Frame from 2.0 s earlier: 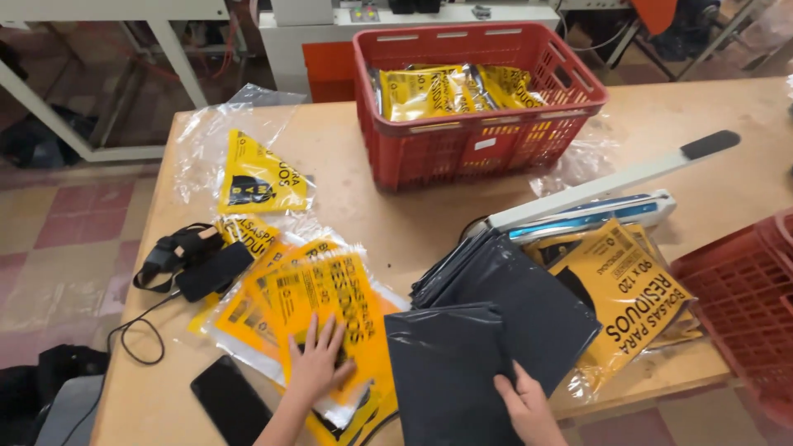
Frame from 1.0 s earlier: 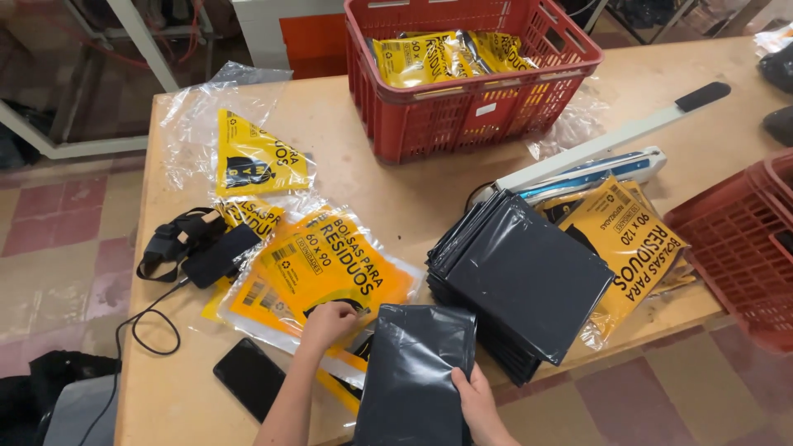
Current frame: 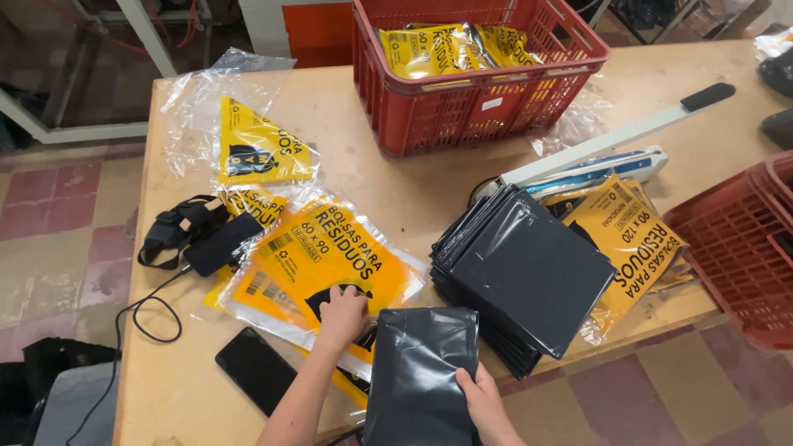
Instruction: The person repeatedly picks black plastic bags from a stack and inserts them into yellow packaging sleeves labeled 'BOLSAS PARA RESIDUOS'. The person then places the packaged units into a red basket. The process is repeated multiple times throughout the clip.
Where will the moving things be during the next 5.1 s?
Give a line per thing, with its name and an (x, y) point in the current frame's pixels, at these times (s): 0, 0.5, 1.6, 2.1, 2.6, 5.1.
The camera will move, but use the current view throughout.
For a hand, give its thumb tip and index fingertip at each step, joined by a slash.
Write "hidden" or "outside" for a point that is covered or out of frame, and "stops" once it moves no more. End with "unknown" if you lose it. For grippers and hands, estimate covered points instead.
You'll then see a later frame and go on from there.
folded black plastic bags: (421, 378) (398, 374) (375, 338) (376, 348) (381, 344) hidden
yellow 60x90 packaging sleeve: (328, 263) (332, 262) (335, 267) (338, 278) (379, 316) (430, 55)
left hand: (367, 312)/(362, 313) (385, 316)/(370, 297) (316, 350)/(311, 355) (321, 362)/(321, 364) (324, 374)/(322, 370) (459, 292)/(448, 279)
right hand: (459, 369)/(452, 355) (427, 355)/(420, 339) (400, 279)/(392, 286) (410, 296)/(418, 309) (438, 344)/(445, 363) unknown

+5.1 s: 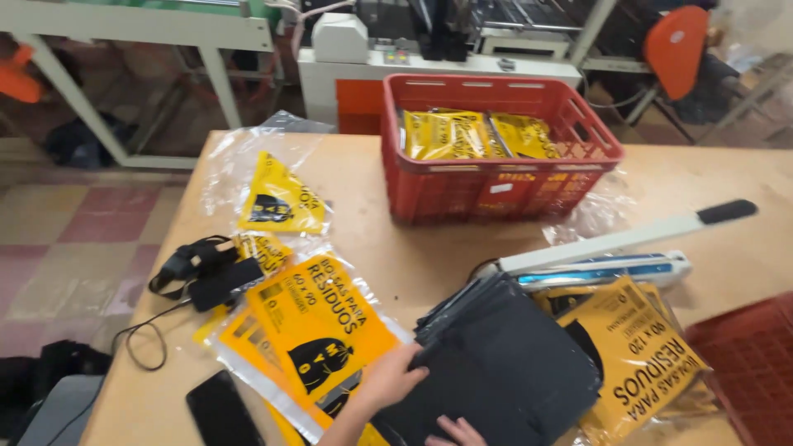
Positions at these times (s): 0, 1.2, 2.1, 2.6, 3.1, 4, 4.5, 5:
folded black plastic bags: (477, 378) (405, 436) (343, 430) (353, 407) (308, 363) (365, 287) (492, 95) hidden
yellow 60x90 packaging sleeve: (317, 328) (312, 319) (325, 323) (340, 360) (320, 340) (353, 268) (477, 83) (439, 136)
left hand: (428, 371)/(423, 354) (338, 357)/(332, 370) (332, 375)/(330, 377) unknown

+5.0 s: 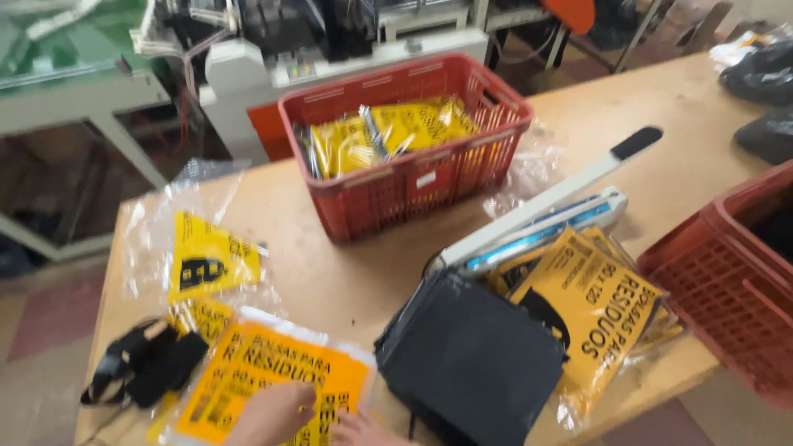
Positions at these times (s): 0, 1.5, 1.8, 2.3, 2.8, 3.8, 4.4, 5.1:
folded black plastic bags: hidden (401, 439) (413, 430) outside outside (325, 432) outside outside
yellow 60x90 packaging sleeve: (304, 415) (244, 387) (250, 370) (239, 375) (259, 372) (282, 364) (342, 438) (333, 421)
left hand: (310, 408)/(309, 407) (358, 413)/(367, 411) (315, 426)/(300, 418) (279, 403)/(283, 420) (322, 417)/(310, 401) outside outside outside
right hand: outside/(329, 439) (423, 434)/(418, 414) (451, 418)/(451, 393) outside/(405, 428) outside/(377, 423) (326, 367)/(342, 380) outside outside

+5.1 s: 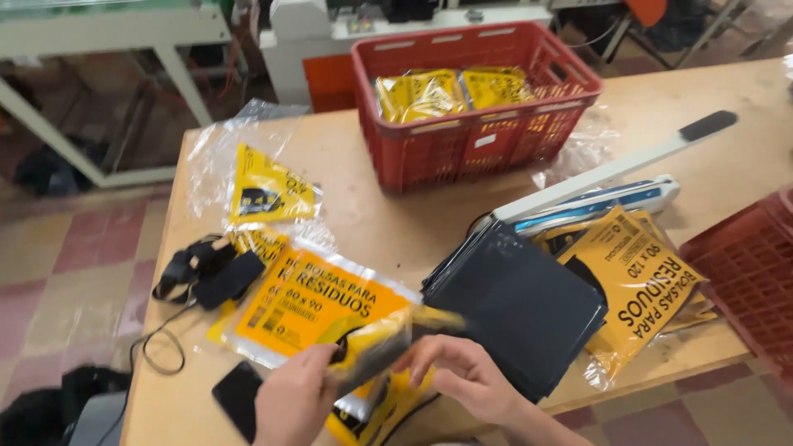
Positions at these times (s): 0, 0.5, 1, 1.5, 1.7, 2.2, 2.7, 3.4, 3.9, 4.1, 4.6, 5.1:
folded black plastic bags: (375, 357) (491, 54) hidden hidden hidden hidden hidden hidden hidden hidden hidden hidden
yellow 60x90 packaging sleeve: (378, 341) (469, 58) (489, 89) stops
folded black plastic bags: hidden hidden (520, 307) (517, 304) (506, 311) (489, 344) (481, 368) (418, 409) (418, 408) (412, 406) (408, 410) (445, 397)
left hand: (326, 376)/(334, 350) (457, 29)/(453, 44) (458, 286)/(440, 287) (436, 317)/(434, 320) (433, 339)/(430, 342) (439, 352)/(439, 339) (382, 351)/(350, 317) (357, 333)/(360, 336) (358, 334)/(358, 343) (350, 335)/(348, 352) (350, 342)/(350, 352) (365, 357)/(357, 354)
right hand: (433, 371)/(414, 380) (475, 344)/(472, 334) (495, 355)/(488, 342) (516, 360)/(502, 349) (497, 371)/(496, 347) (482, 389)/(511, 321) (522, 351)/(519, 338) (456, 391)/(448, 374) (460, 393)/(455, 372) (455, 390)/(449, 369) (447, 388)/(436, 371) (484, 385)/(475, 369)

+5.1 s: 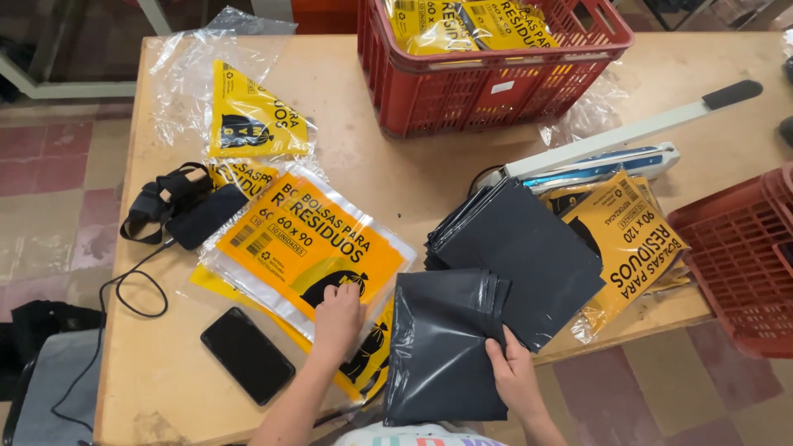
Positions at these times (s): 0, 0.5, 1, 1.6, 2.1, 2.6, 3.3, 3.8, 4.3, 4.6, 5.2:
folded black plastic bags: (446, 347) (419, 359) (417, 364) (372, 360) (370, 353) (378, 340) (433, 214) hidden hidden hidden hidden
yellow 60x90 packaging sleeve: (316, 248) (312, 245) (314, 246) (321, 246) (311, 253) (366, 324) (381, 193) (452, 27) stops
folded black plastic bags: hidden hidden hidden hidden hidden hidden (551, 262) (524, 257) (497, 292) (466, 320) (429, 337)
yellow 60x90 packaging sleeve: hidden hidden hidden hidden hidden (395, 235) (395, 235) (395, 235) (395, 235) (347, 232) (314, 246)
left hand: (364, 306)/(355, 302) (349, 300)/(345, 315) (360, 297)/(354, 306) (353, 297)/(354, 290) (310, 339)/(291, 332) (339, 406)/(331, 408) (385, 159)/(385, 159) (532, 117)/(514, 120) (454, 267)/(454, 261) (385, 278)/(389, 283) (352, 292)/(355, 302)
right hand: (491, 338)/(480, 322) (461, 346)/(450, 332) (461, 355)/(449, 342) (400, 325)/(394, 306) (390, 262)/(391, 277) (437, 344)/(440, 351) (479, 310)/(476, 294) (495, 306)/(496, 295) (484, 317)/(499, 281) (487, 297)/(486, 287) (459, 314)/(448, 302)

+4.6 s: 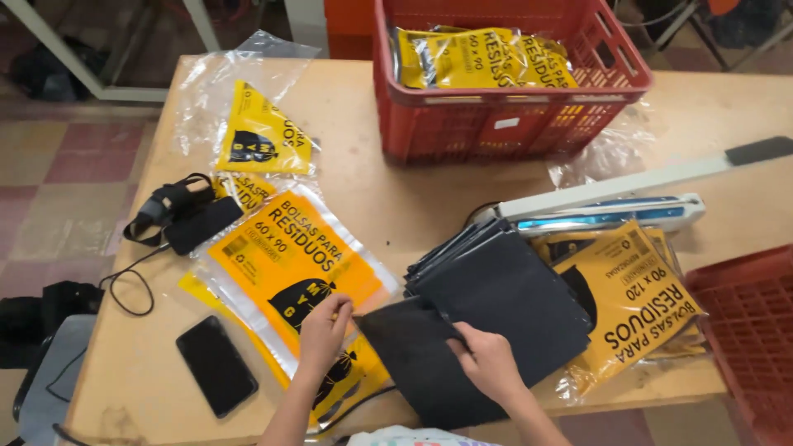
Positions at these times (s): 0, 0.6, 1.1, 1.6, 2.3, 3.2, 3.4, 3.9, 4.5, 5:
folded black plastic bags: (431, 362) (391, 373) (386, 378) (380, 385) (342, 379) (340, 375) (306, 326) (374, 283) hidden hidden
yellow 60x90 packaging sleeve: (295, 263) (281, 268) (281, 267) (278, 278) (278, 270) (323, 324) (312, 301) (384, 245) (454, 51) (454, 51)
yellow 60x90 packaging sleeve: hidden hidden hidden hidden hidden (318, 302) (330, 330) stops
left hand: (351, 307)/(356, 312) (324, 315)/(326, 326) (327, 328)/(318, 324) (304, 327)/(300, 338) (311, 323)/(315, 316) (297, 412)/(300, 399) (230, 345)/(240, 333) (323, 246)/(335, 231) (464, 164)/(447, 168) (415, 301)/(415, 318)
right hand: (454, 340)/(456, 330) (422, 355)/(415, 340) (415, 357)/(409, 341) (407, 363)/(403, 348) (360, 332)/(366, 321) (399, 345)/(405, 355) (374, 276)/(373, 285) (444, 308)/(445, 306) (461, 350)/(465, 333) (479, 348)/(474, 349)

